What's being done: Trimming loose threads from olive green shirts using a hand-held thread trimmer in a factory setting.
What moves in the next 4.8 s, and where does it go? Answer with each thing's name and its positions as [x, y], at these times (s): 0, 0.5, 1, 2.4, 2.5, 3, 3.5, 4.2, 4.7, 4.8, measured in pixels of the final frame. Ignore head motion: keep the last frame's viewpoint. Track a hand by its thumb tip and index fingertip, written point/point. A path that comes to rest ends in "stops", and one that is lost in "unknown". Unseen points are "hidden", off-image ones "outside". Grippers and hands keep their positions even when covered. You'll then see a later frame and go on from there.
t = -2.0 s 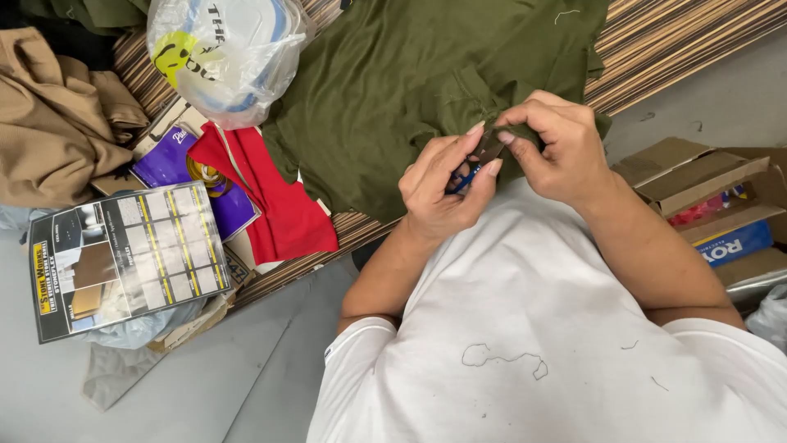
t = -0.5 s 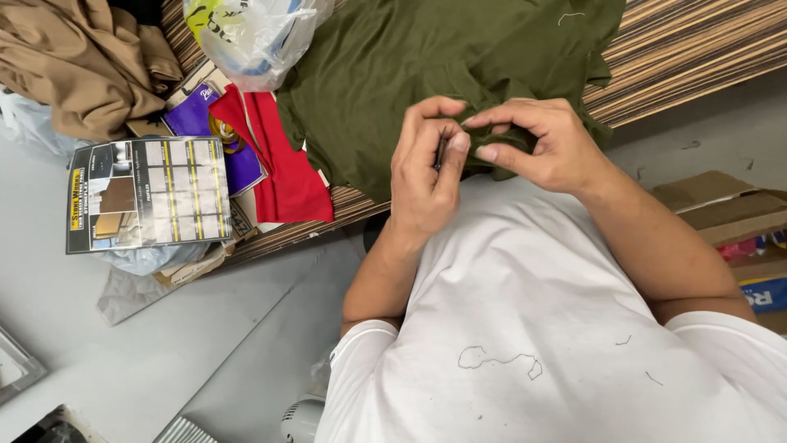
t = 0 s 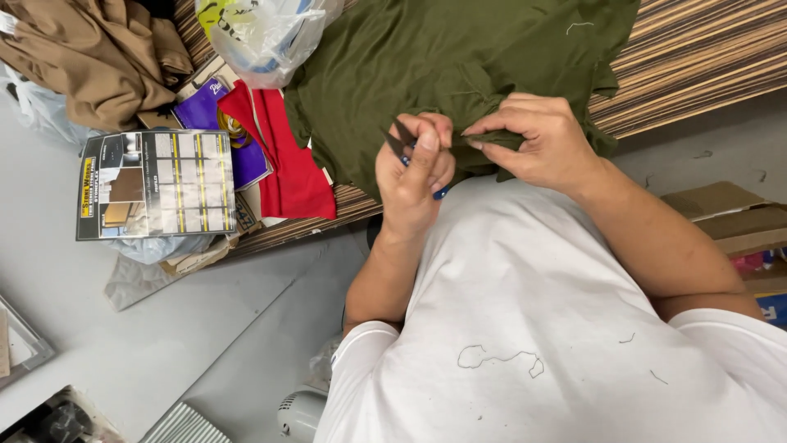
olive green shirt: [467, 84] [473, 72] [466, 80] [492, 60] [496, 52] [497, 47] [504, 33] [496, 33] stops
blue-handled thread trimmer: [412, 155] [425, 147] [384, 145] [454, 72] [457, 71] [486, 96] [451, 100] [460, 96] [483, 109] [475, 106]
left hand: [429, 131]/[433, 143] [441, 121]/[449, 139] [393, 119]/[399, 131] [462, 35]/[472, 50] [467, 32]/[476, 50] [503, 50]/[508, 74] [468, 59]/[471, 76] [481, 55]/[486, 81] [517, 82]/[519, 102] [505, 81]/[508, 98]
right hand: [473, 137]/[471, 133] [488, 127]/[471, 113] [509, 122]/[504, 104] [538, 117]/[549, 101] [548, 119]/[538, 113] [516, 107]/[527, 94] [575, 62]/[556, 62] [538, 101]/[534, 101] [520, 130]/[527, 132] [529, 126]/[535, 129]

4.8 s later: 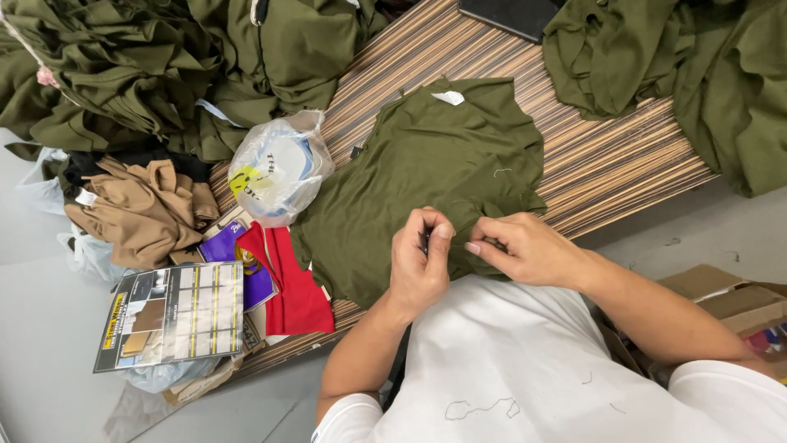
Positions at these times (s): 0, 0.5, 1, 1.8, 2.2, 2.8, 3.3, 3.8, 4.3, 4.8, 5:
olive green shirt: [433, 188] [427, 195] [426, 197] [432, 195] [437, 185] [445, 189] [437, 189] [437, 190] [423, 191] [407, 188] [378, 192]
blue-handled thread trimmer: [425, 240] [462, 255] [451, 254] [374, 240] [421, 216] [434, 209] [425, 214] [430, 213] [407, 230] [386, 237] [336, 241]
left hand: [443, 222]/[449, 232] [454, 255]/[454, 252] [450, 263]/[449, 252] [390, 232]/[400, 225] [452, 206]/[451, 191] [466, 213]/[463, 198] [450, 204]/[454, 197] [435, 208]/[431, 211] [425, 217]/[436, 232] [387, 208]/[395, 220] [332, 216]/[346, 231]
right hand: [471, 249]/[478, 249] [474, 254]/[480, 249] [481, 249]/[497, 253] [535, 181]/[543, 186] [514, 175]/[510, 191] [493, 207]/[491, 193] [486, 205]/[474, 194] [472, 219]/[461, 200] [454, 211]/[452, 208] [457, 206]/[435, 204] [474, 255]/[448, 211]

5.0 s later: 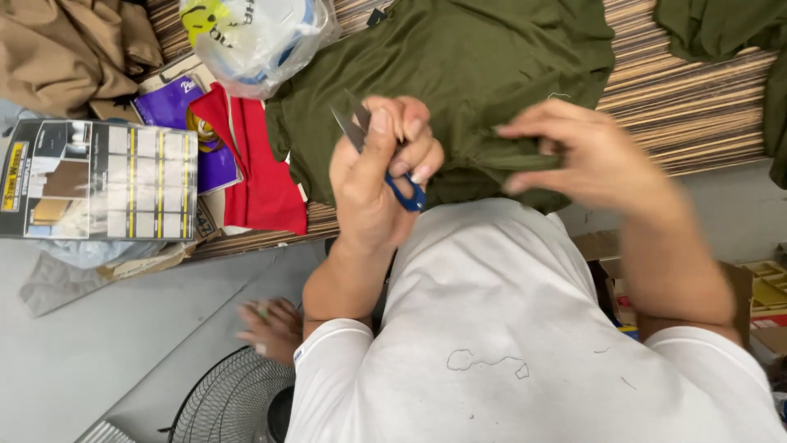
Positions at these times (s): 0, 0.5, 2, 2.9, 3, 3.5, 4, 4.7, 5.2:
olive green shirt: [461, 96] [469, 85] [430, 98] [440, 94] [445, 94] [452, 99] [440, 111] [456, 131] [458, 121]
blue-handled thread trimmer: [381, 154] [412, 101] [523, 94] [539, 137] [542, 143] [516, 182] [477, 182] [420, 194] [414, 176]
left hand: [385, 116]/[396, 141] [403, 56]/[419, 68] [537, 98]/[534, 101] [530, 151]/[522, 140] [522, 153]/[520, 147] [500, 196]/[499, 187] [471, 189]/[471, 191] [427, 203]/[421, 202] [435, 178]/[430, 188]
right hand: [513, 195]/[498, 136] [453, 124]/[493, 97] [556, 133]/[565, 135] [551, 139]/[560, 128] [548, 150]/[562, 145] [515, 197]/[545, 187] [486, 198]/[497, 195] [454, 227]/[459, 224] [430, 205]/[440, 188]

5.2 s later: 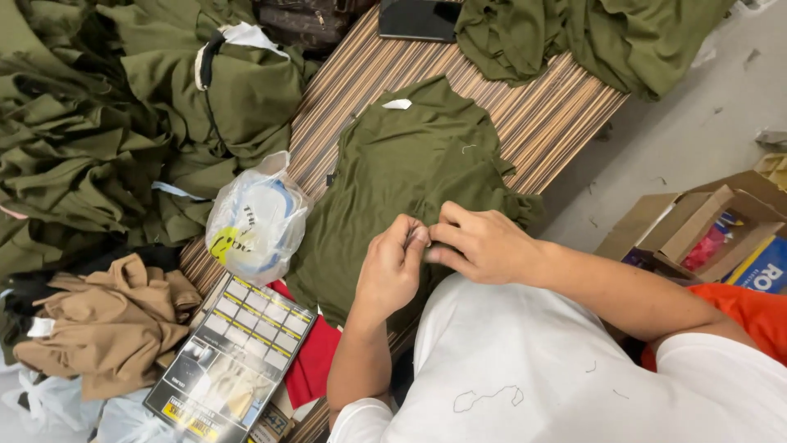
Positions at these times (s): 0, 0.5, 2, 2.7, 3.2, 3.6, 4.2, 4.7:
olive green shirt: [412, 191] [415, 191] [451, 229] [450, 266] [395, 354] [401, 258] [401, 205] [397, 224]
blue-handled thread trimmer: [408, 240] [415, 241] [307, 340] [331, 353] outside [292, 362] [329, 293] [389, 297]
left hand: [423, 232]/[425, 241] [428, 236]/[428, 246] [335, 316]/[313, 328] [366, 331]/[337, 341] outside [323, 314]/[305, 347] [347, 270]/[335, 273] [407, 278]/[400, 287]
right hand: [433, 253]/[433, 239] [445, 247]/[442, 243] [375, 344]/[377, 335] [408, 335]/[402, 334] outside [351, 334]/[359, 312] [450, 204]/[446, 201] [457, 206]/[437, 200]

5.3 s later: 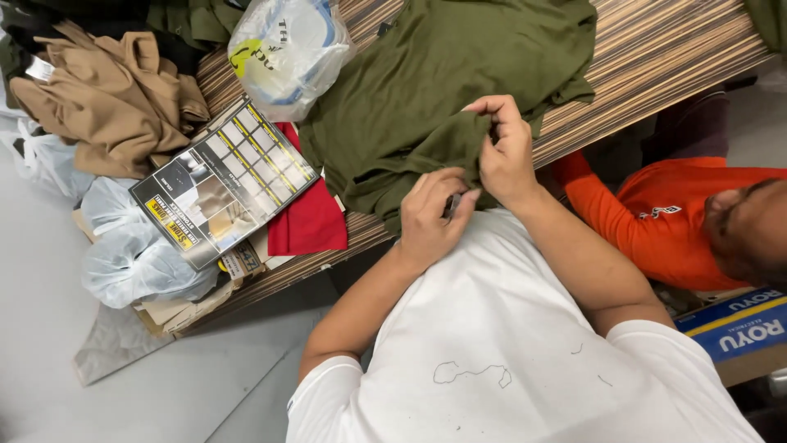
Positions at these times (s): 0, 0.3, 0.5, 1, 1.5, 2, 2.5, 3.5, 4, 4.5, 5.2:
olive green shirt: [449, 117] [444, 120] [443, 125] [433, 124] [437, 118] [431, 119] [436, 120] [445, 118] [448, 115] stops
blue-handled thread trimmer: [451, 206] [425, 208] [336, 186] [296, 207] [369, 152] [367, 148] [405, 123] [421, 102] [429, 92] [418, 92] [432, 76]
left hand: [481, 192]/[466, 187] [456, 187]/[451, 189] [356, 169]/[359, 166] [330, 181]/[333, 178] [388, 137]/[390, 136] [384, 136]/[386, 140] [431, 115]/[421, 90] unknown
right hand: [473, 121]/[472, 108] [470, 128]/[477, 116] [489, 117]/[480, 116] [519, 127]/[521, 121] [469, 121]/[465, 120] [571, 49]/[586, 45] [609, 39]/[608, 36] [442, 64]/[459, 75] unknown

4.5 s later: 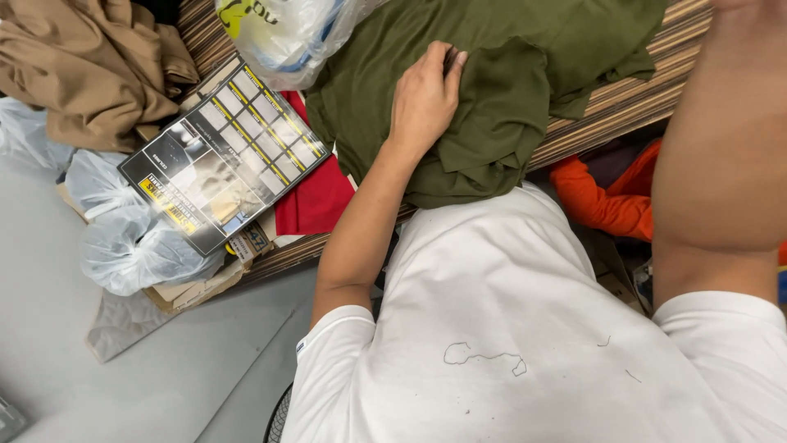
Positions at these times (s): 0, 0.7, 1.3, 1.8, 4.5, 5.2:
olive green shirt: [480, 96] [483, 90] [483, 90] [483, 90] [483, 90] [475, 114]
blue-handled thread trimmer: [448, 64] [469, 49] [470, 36] [464, 36] [537, 63] [434, 105]
left hand: [462, 59]/[451, 65] [471, 59]/[472, 21] [469, 46]/[468, 13] [465, 48]/[464, 12] [553, 75]/[554, 26] [452, 103]/[469, 91]
right hand: outside [598, 85]/[564, 93] [620, 107]/[589, 111] [628, 111]/[599, 112] [662, 95]/[664, 95] [551, 180]/[548, 172]

